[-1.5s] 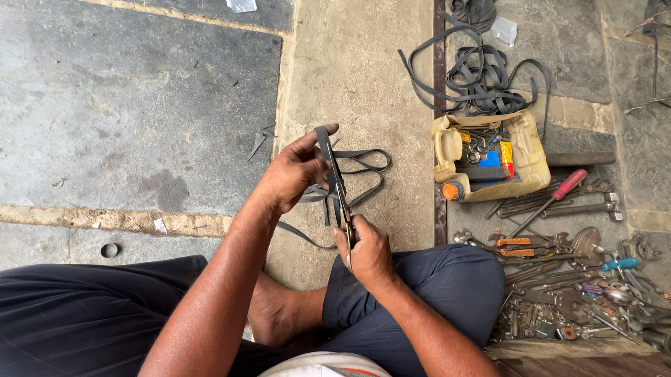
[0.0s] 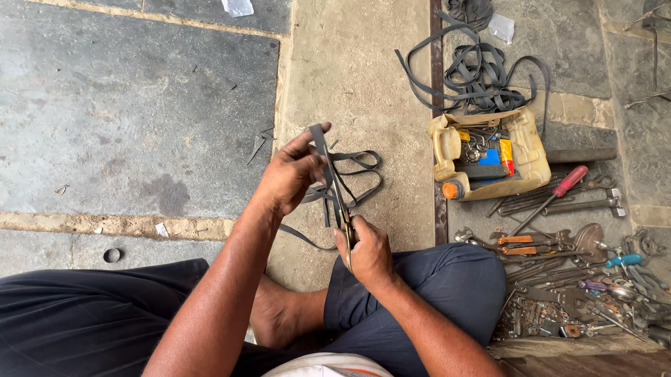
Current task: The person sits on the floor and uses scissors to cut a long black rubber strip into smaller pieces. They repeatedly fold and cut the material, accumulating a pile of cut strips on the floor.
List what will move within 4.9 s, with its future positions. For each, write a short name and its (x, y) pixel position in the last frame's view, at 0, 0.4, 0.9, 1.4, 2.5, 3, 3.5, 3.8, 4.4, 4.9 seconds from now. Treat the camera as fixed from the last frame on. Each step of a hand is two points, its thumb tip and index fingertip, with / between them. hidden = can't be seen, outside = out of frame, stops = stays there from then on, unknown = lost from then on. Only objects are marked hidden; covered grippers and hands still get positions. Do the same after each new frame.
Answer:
left hand: (322, 164)/(327, 128) (333, 182)/(340, 137) (319, 165)/(325, 128) (329, 173)/(333, 132) (324, 170)/(328, 127) (332, 179)/(337, 132) (320, 166)/(326, 127) (331, 177)/(337, 134) (326, 177)/(336, 141) (318, 161)/(325, 134)

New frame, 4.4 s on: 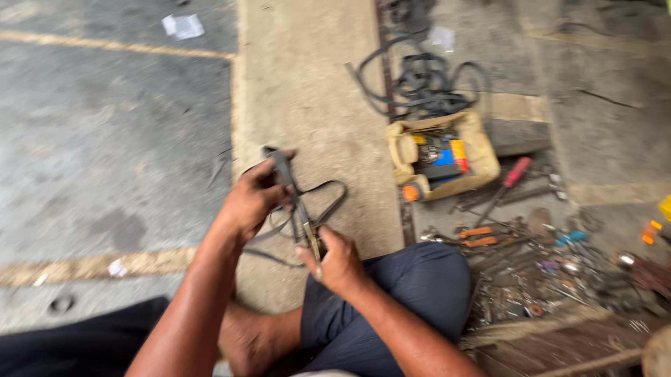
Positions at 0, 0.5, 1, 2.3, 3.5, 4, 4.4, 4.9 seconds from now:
left hand: (286, 194)/(292, 156) (277, 178)/(281, 151) (285, 191)/(287, 150) (287, 193)/(293, 151) (279, 181)/(285, 155) (279, 183)/(285, 152) (288, 195)/(295, 153) (277, 177)/(281, 148)

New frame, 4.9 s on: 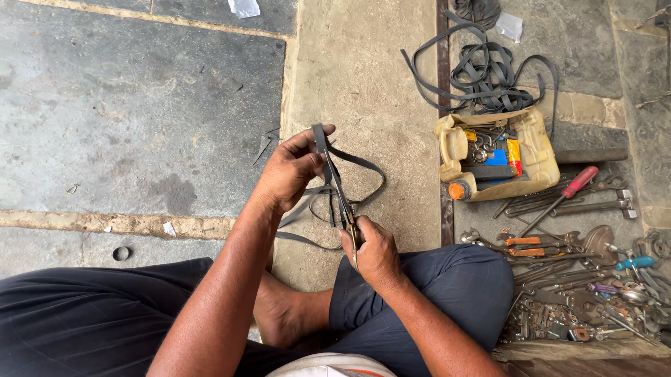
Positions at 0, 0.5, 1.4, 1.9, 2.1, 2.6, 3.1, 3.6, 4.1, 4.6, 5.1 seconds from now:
long black rubber strip: (322, 151) (331, 155) (334, 156) (336, 158) (331, 154) (337, 156) (323, 150) (331, 155) (335, 157) (321, 152) (331, 156)
left hand: (325, 161)/(332, 131) (333, 172)/(339, 134) (336, 171)/(340, 135) (334, 179)/(345, 138) (334, 174)/(340, 135) (336, 175)/(344, 136) (325, 158)/(330, 129) (331, 175)/(339, 132) (335, 173)/(342, 136) (324, 160)/(329, 129) (334, 177)/(341, 135)

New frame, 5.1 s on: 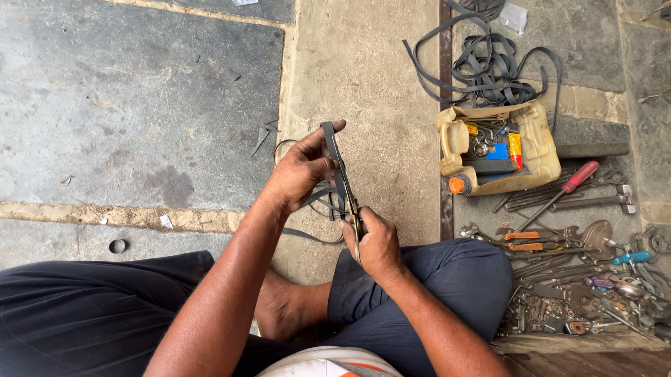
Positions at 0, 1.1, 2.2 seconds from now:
left hand: (334, 170)/(342, 127) (325, 154)/(332, 118) (338, 169)/(347, 130)

